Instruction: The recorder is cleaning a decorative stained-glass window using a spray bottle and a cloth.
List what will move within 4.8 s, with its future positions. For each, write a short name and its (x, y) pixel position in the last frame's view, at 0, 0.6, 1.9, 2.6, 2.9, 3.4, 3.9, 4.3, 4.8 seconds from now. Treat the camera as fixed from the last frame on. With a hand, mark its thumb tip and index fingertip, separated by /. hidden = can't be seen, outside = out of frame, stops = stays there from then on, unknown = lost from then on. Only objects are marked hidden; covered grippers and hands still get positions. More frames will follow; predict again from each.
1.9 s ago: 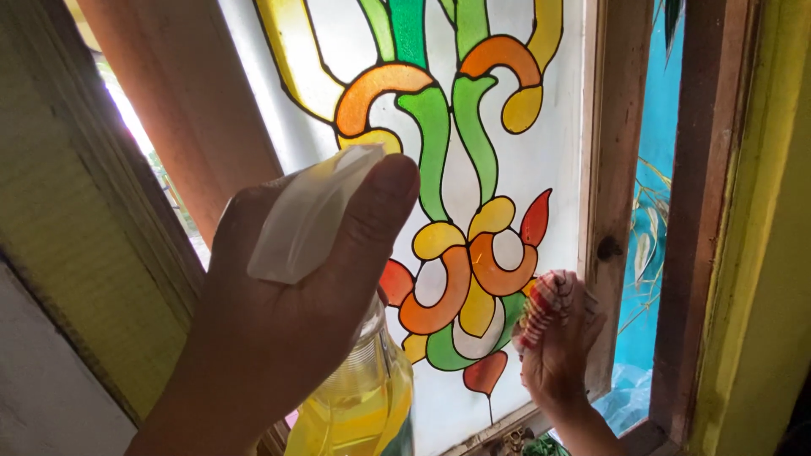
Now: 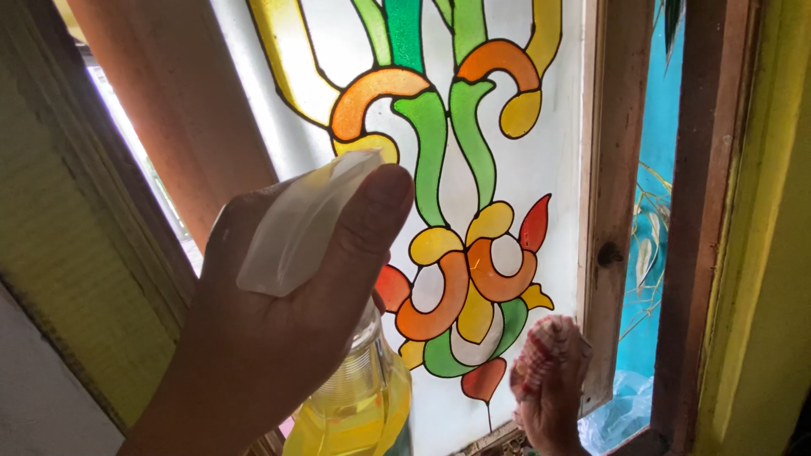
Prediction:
clear spray bottle of yellow cleaner: (351, 351) (355, 358) (345, 372) (353, 376) (352, 386) (345, 376) (354, 393) (361, 389) (361, 408)
red and white striped cloth: (545, 352) (442, 419) hidden (535, 397) (449, 426) (467, 388) (493, 333) (525, 266) (503, 252)
left hand: (384, 192)/(367, 213) (386, 199)/(388, 223) (395, 187)/(397, 253) (410, 181)/(414, 231) (406, 184)/(405, 249) (402, 173)/(399, 242) (427, 178)/(414, 257) (432, 177)/(418, 252) (440, 187)/(422, 264)
right hand: (535, 418)/(566, 401) (525, 340)/(521, 359) unknown

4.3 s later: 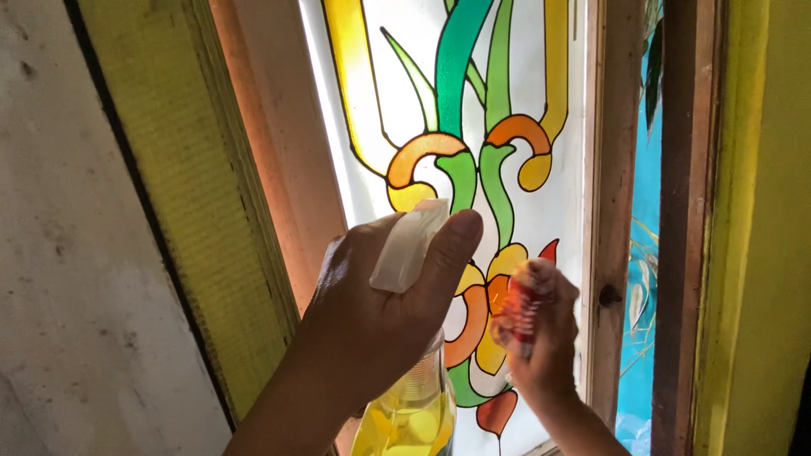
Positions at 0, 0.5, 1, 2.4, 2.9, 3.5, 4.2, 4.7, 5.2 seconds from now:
clear spray bottle of yellow cleaner: (416, 380) (418, 393) (427, 370) (436, 356) (434, 345) (430, 346) (427, 341) (425, 330) (426, 334)
red and white striped cloth: (530, 301) (511, 287) (489, 289) (522, 234) (520, 237) (520, 243) (541, 260) (535, 248) (533, 256)
left hand: (471, 222)/(454, 278) (479, 228)/(458, 286) (486, 197)/(476, 254) (502, 169)/(480, 238) (498, 167)/(479, 232) (490, 166)/(477, 230) (494, 155)/(479, 234) (490, 144)/(481, 222) (496, 143)/(483, 225)
right hand: (507, 311)/(523, 275) (486, 307)/(490, 267) (479, 326)/(464, 304) (517, 234)/(492, 196) (515, 237)/(494, 197) (518, 230)/(502, 202) (540, 240)/(507, 180) (530, 221)/(500, 166) (530, 217)/(502, 171)

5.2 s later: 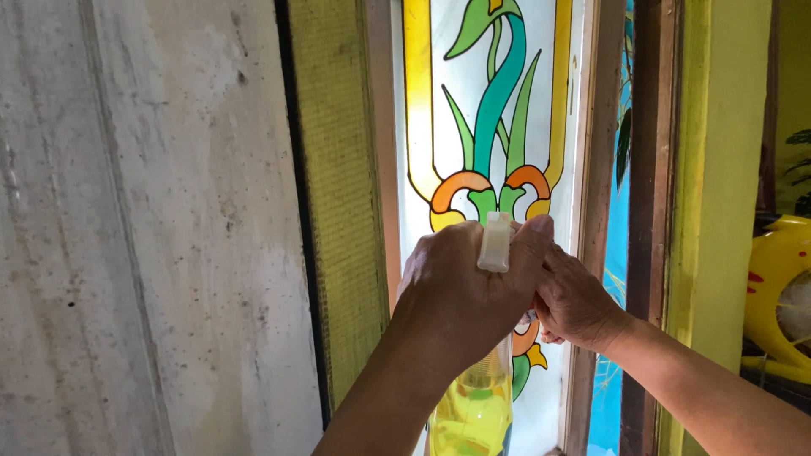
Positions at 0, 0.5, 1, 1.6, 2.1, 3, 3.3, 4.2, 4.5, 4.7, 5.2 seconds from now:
clear spray bottle of yellow cleaner: (479, 377) (483, 374) (491, 372) (488, 372) (481, 356) (470, 355) (488, 358) (467, 339) (478, 346) (483, 348) (484, 356)
red and white striped cloth: (528, 317) (530, 317) (507, 185) (539, 178) (460, 160) (469, 164) (512, 159) (502, 203) (511, 215) (516, 226) (534, 248)
left hand: (546, 221)/(519, 284) (547, 220)/(524, 277) (538, 219)/(495, 281) (539, 213)/(485, 279) (527, 203)/(489, 266) (516, 201)/(480, 257) (534, 209)/(497, 269) (517, 202)/(482, 257) (523, 217)/(485, 274) (526, 214)/(490, 271) (533, 213)/(504, 244)
right hand: (522, 282)/(503, 242) (524, 290)/(507, 237) (486, 215)/(496, 172) (533, 190)/(537, 143) (454, 189)/(446, 151) (474, 209)/(460, 163) (481, 194)/(484, 155) (484, 208)/(473, 166) (490, 219)/(483, 190) (489, 218)/(485, 193) (514, 223)/(507, 214)

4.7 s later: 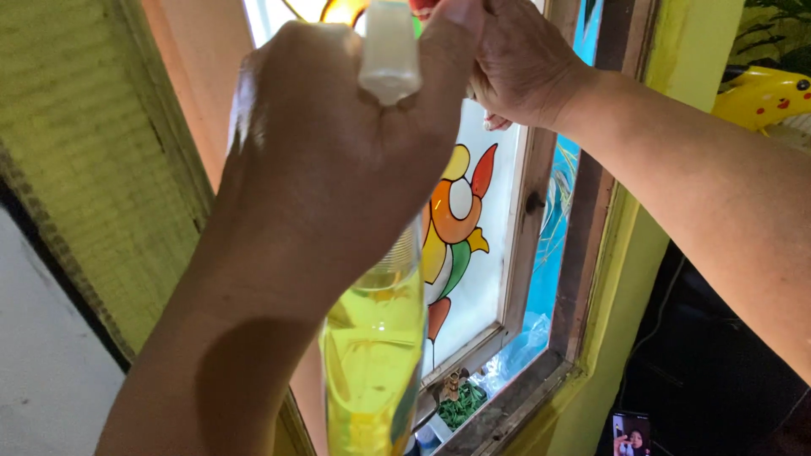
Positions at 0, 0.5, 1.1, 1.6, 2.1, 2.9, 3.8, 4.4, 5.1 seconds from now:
clear spray bottle of yellow cleaner: (380, 272) (385, 282) (389, 290) (402, 281) (395, 290) (385, 295) (394, 277) (391, 268) (387, 270)
red and white striped cloth: (471, 70) (499, 107) (509, 117) (497, 61) outside outside (439, 40) (502, 55) (460, 152)
left hand: (466, 12)/(401, 140) (478, 5)/(429, 89) (489, 10)/(450, 6) (501, 4)/(430, 112) outside/(401, 141) outside/(414, 134) outside/(425, 104) (486, 1)/(401, 133) (486, 4)/(421, 137)
right hand: (431, 56)/(427, 10) (474, 70)/(465, 54) (477, 99)/(484, 82) (442, 88)/(453, 25) (463, 41)/outside (467, 52)/outside (365, 116)/(374, 66) (503, 76)/(500, 1) (449, 129)/(406, 108)

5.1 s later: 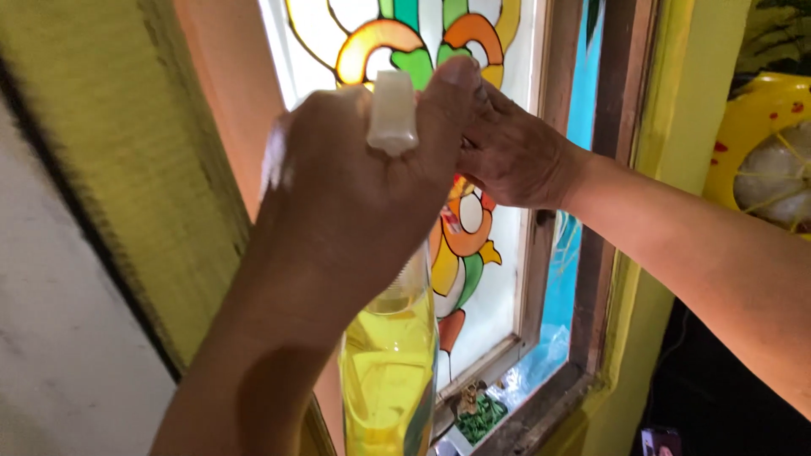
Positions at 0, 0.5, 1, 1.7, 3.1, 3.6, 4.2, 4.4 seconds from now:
clear spray bottle of yellow cleaner: (393, 298) (399, 299) (400, 302) (393, 296) (411, 300) (375, 240) (364, 192) (371, 196)
red and white striped cloth: (464, 177) (473, 192) (488, 68) (480, 89) (498, 34) (501, 56) outside (396, 8)
left hand: (469, 69)/(421, 177) (472, 66)/(421, 176) (477, 51)/(445, 156) (469, 62)/(410, 173) (485, 49)/(401, 159) (424, 86)/(396, 153) (424, 88)/(403, 139) (421, 81)/(413, 125)
right hand: (453, 156)/(412, 139) (450, 171)/(422, 132) (452, 156)/(424, 120) (450, 170)/(421, 131) (438, 95)/(466, 18) (473, 89)/(464, 25) outside (382, 53)/(372, 25)

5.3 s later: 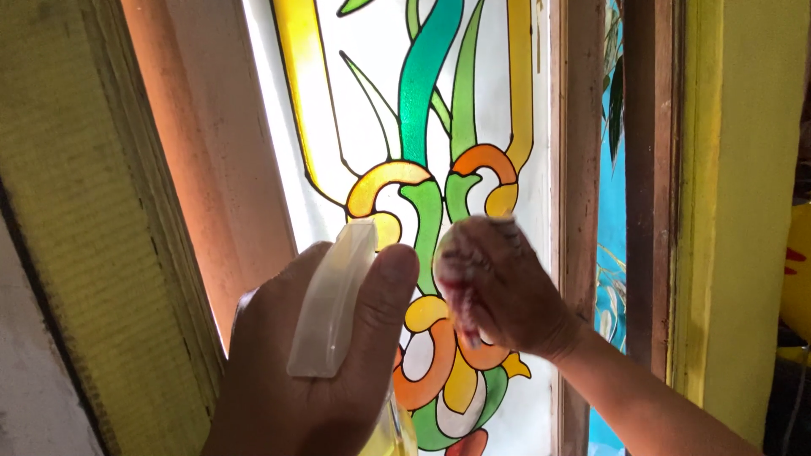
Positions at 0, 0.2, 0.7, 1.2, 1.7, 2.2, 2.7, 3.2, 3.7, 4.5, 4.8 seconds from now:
clear spray bottle of yellow cleaner: (355, 374) (357, 382) (369, 401) (380, 436) outside outside outside outside outside outside outside
red and white striped cloth: (464, 272) (494, 261) (424, 340) (516, 352) (488, 424) (496, 423) (523, 419) (479, 411) (484, 423) (491, 432) (506, 412)
left hand: (398, 255)/(391, 287) (400, 257)/(390, 289) (403, 265)/(393, 304) (412, 277)/(407, 314) (409, 323)/(382, 336) (429, 379)/(392, 405) outside (425, 443)/outside (430, 451)/outside outside outside
right hand: (451, 292)/(443, 259) (468, 278)/(465, 242) (400, 363)/(390, 337) (498, 356)/(505, 337) (469, 443)/(470, 423) (491, 452)/(488, 400) (513, 442)/(521, 385) (469, 433)/(465, 388) (476, 445)/(468, 405) outside/(480, 419) (498, 429)/(493, 395)

